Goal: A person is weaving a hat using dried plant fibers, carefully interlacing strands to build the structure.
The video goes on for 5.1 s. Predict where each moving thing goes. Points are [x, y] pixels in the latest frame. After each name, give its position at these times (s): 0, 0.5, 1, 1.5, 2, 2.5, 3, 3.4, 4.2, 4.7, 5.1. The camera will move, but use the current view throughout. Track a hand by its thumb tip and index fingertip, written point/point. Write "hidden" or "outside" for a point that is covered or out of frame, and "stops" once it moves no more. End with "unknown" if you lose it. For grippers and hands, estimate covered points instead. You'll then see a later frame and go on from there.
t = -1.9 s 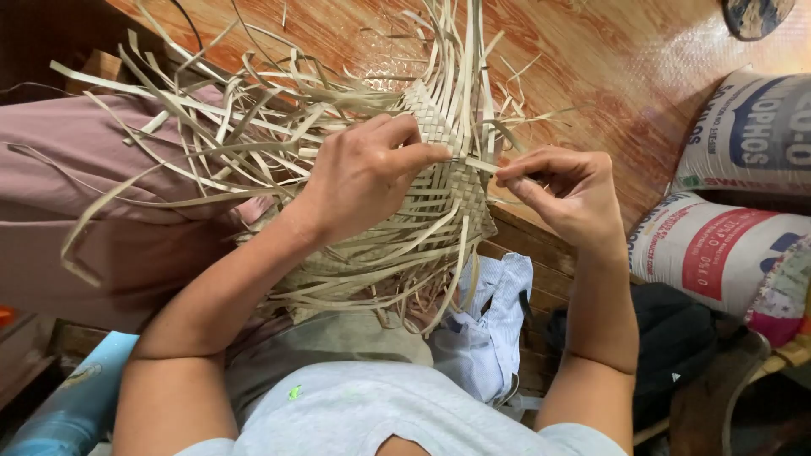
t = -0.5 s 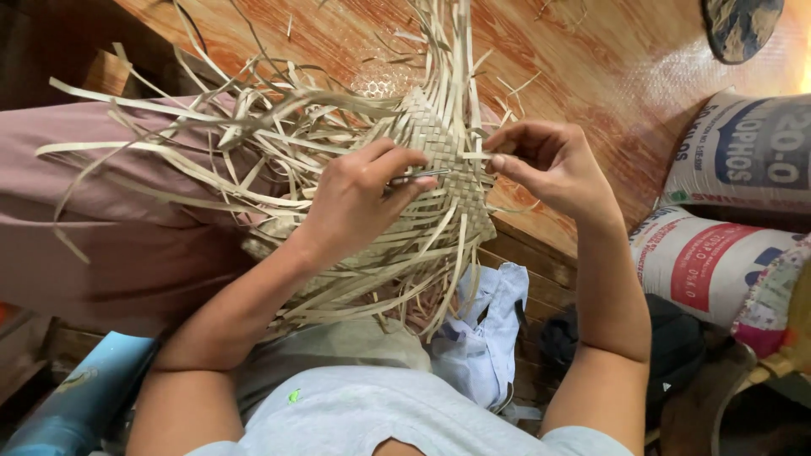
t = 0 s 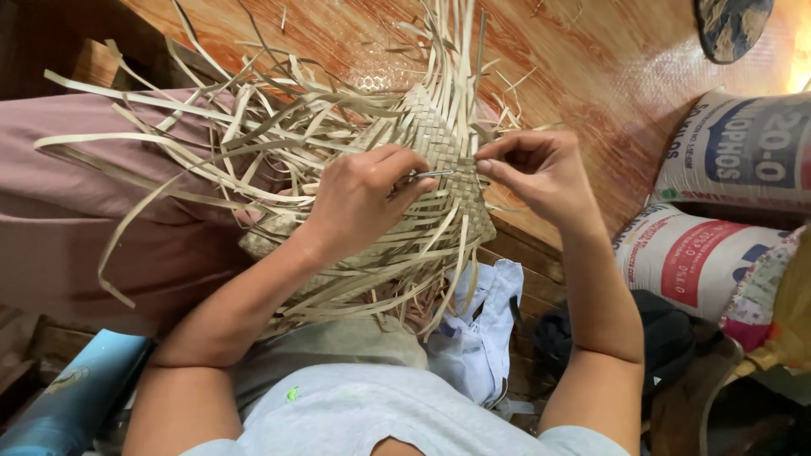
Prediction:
partly woven plant-fiber hat: [412, 213] [406, 211] [403, 211] [388, 196] [387, 190] [385, 186] [386, 188] [384, 188] [416, 209] stops
metal weaving tool with pale handle: [405, 177] [402, 168] [424, 140] [389, 104] [154, 41] [60, 3] outside outside [169, 81] [327, 307] hidden
left hand: [431, 181]/[423, 174] [430, 166]/[426, 149] [420, 147]/[421, 138] [393, 129]/[382, 120] [255, 93]/[237, 89] [162, 48]/[137, 47] [136, 56]/[108, 63] [127, 73]/[84, 76] [300, 57]/[301, 53] [399, 275]/[422, 259] [428, 161]/[435, 162]
right hand: [477, 165]/[478, 156] [462, 165]/[470, 146] [476, 165]/[499, 169] [449, 164]/[458, 114] [456, 156]/[467, 124] [469, 156]/[484, 135] [473, 156]/[480, 135] [481, 139]/[469, 143] [544, 227]/[554, 226] [542, 390]/[536, 283] [598, 144]/[574, 154]

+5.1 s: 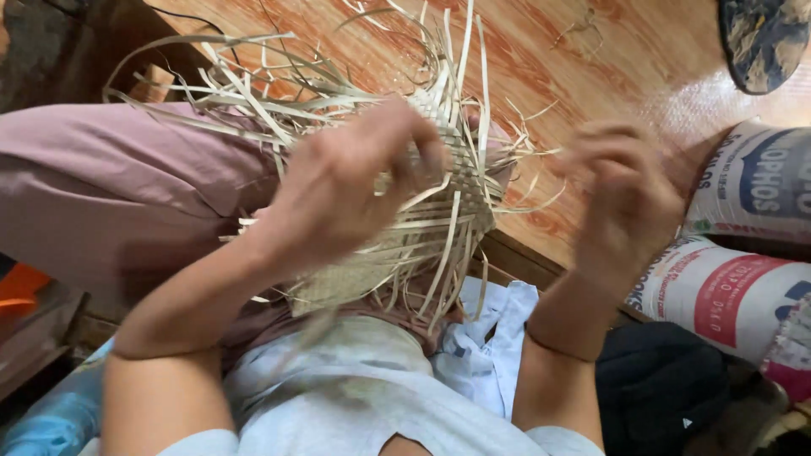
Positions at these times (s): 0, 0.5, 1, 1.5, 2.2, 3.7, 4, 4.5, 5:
partly woven plant-fiber hat: [408, 218] [391, 213] [397, 216] [397, 239] [406, 219] stops
metal weaving tool with pale handle: hidden hidden hidden [426, 169] [320, 143] [353, 141] hidden hidden hidden
left hand: [424, 159]/[428, 157] [363, 150]/[358, 146] [272, 259]/[280, 249] [421, 153]/[409, 159] [409, 131]/[415, 146] [435, 147]/[441, 158] [447, 166]/[445, 168] [445, 152]/[444, 154] [443, 154]/[439, 154]
right hand: [589, 155]/[567, 164] [413, 147]/[420, 141] [512, 166]/[501, 161] [456, 198]/[476, 130] [456, 142]/[476, 110] [466, 161]/[491, 138] [518, 163]/[516, 119] [573, 162]/[566, 159] [465, 157]/[471, 153]

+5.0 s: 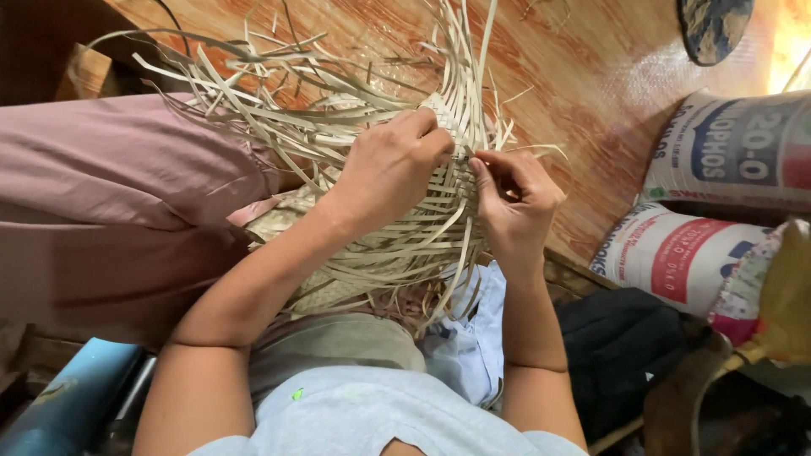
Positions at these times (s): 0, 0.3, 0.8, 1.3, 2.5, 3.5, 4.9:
partly woven plant-fiber hat: [412, 222] [408, 216] [408, 218] [412, 219] [378, 202] [431, 196] [463, 217]
metal weaving tool with pale handle: hidden hidden hidden [433, 145] [249, 163] hidden [484, 146]
left hand: [439, 149]/[435, 150] [437, 144]/[436, 152] [419, 145]/[434, 159] [433, 145]/[432, 142] [347, 134]/[332, 131] [365, 84]/[350, 68] [525, 153]/[539, 139]
right hand: [467, 158]/[474, 154] [471, 162]/[473, 160] [465, 164]/[467, 161] [458, 147]/[459, 132] [528, 151]/[580, 107] [493, 194]/[520, 167] [479, 152]/[479, 145]

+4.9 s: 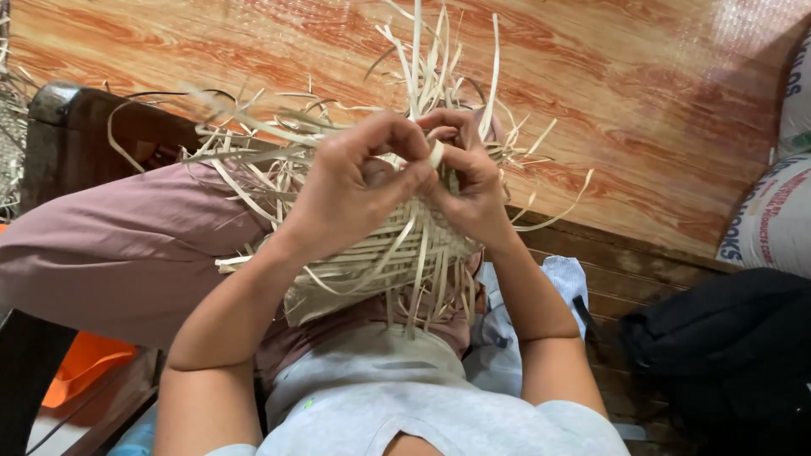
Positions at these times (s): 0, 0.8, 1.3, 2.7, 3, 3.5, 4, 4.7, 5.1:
partly woven plant-fiber hat: [393, 234] [379, 226] [381, 232] [390, 240] [395, 252] [392, 251] [394, 256] [393, 256] [387, 258]
metal weaving tool with pale handle: [376, 171] [327, 195] [328, 200] [404, 181] [404, 184] [404, 189] [413, 202] [408, 199] [404, 196]
left hand: [425, 164]/[423, 150] [363, 172]/[367, 154] [377, 208]/[381, 171] [390, 176]/[389, 171] [393, 181]/[396, 175] [386, 185]/[395, 175] [378, 190]/[395, 181] [391, 191]/[397, 192] [394, 191]/[390, 188]
right hand: [403, 172]/[406, 165] [414, 186]/[435, 159] [417, 183]/[422, 161] [432, 173]/[436, 167] [425, 174]/[445, 174] [421, 181]/[449, 158] [419, 188]/[430, 181] [426, 177]/[440, 183] [411, 184]/[418, 187]

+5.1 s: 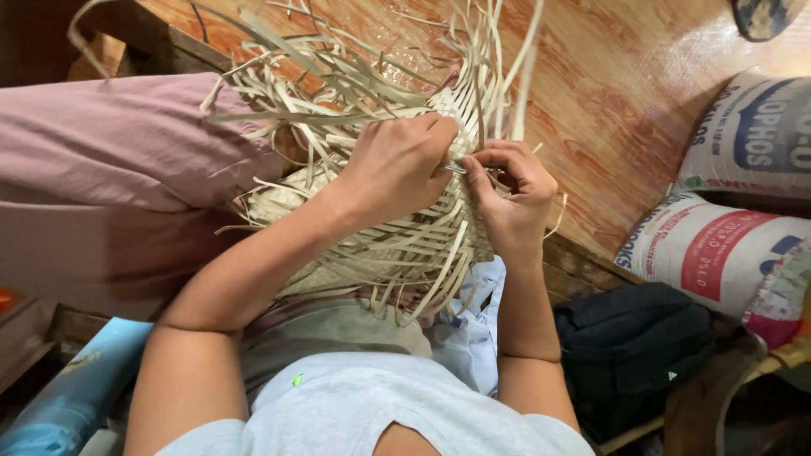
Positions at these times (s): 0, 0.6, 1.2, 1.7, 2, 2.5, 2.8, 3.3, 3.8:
partly woven plant-fiber hat: [412, 228] [411, 224] [410, 224] [408, 217] [411, 217] [410, 204] [411, 203] [412, 201] [410, 250]
metal weaving tool with pale handle: [446, 166] [444, 159] [444, 157] [416, 150] [427, 147] [274, 126] [260, 116] [208, 113] hidden
left hand: [436, 157]/[433, 153] [435, 145]/[434, 147] [426, 146]/[437, 147] [416, 144]/[423, 128] [431, 136]/[422, 141] [374, 113]/[365, 116] [362, 105]/[345, 103] [318, 81]/[308, 77] [454, 160]/[447, 161]
right hand: [463, 156]/[469, 161] [469, 155]/[489, 155] [466, 149]/[492, 135] [465, 176]/[498, 138] [467, 176]/[495, 151] [474, 179]/[491, 158] [476, 178]/[492, 158] [480, 175]/[502, 152] [461, 197]/[462, 135]

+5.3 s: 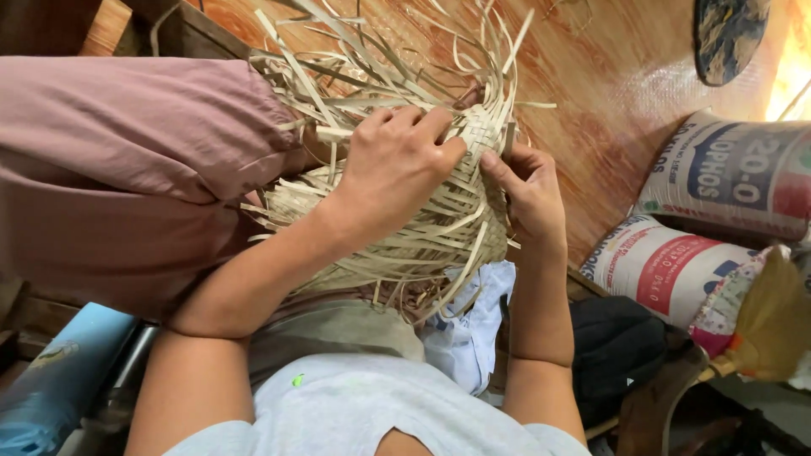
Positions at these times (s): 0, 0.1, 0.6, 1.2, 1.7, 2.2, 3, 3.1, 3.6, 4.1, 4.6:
partly woven plant-fiber hat: [424, 222] [424, 222] [472, 223] [455, 221] [452, 217] [445, 218] [451, 217] [448, 214] [441, 216] [438, 217] [443, 225]
metal weaving tool with pale handle: [352, 136] [352, 133] [362, 174] hidden hidden hidden hidden hidden hidden hidden [368, 163]
left hand: [430, 140]/[440, 150] [429, 142]/[444, 152] [460, 183]/[456, 187] [470, 178]/[483, 187] [476, 175]/[487, 181] [458, 167]/[465, 184] [475, 169]/[477, 167] [472, 161]/[475, 165] [466, 167]/[476, 175] [465, 169]/[482, 178] [478, 184]/[464, 177]
right hand: [480, 153]/[483, 167] [475, 155]/[481, 169] [497, 194]/[498, 178] [501, 196]/[503, 190] [499, 190]/[508, 196] [494, 196]/[500, 195] [586, 202]/[545, 203] [591, 207]/[559, 199] [522, 193]/[516, 222] [513, 193]/[514, 218] [507, 190]/[508, 196]

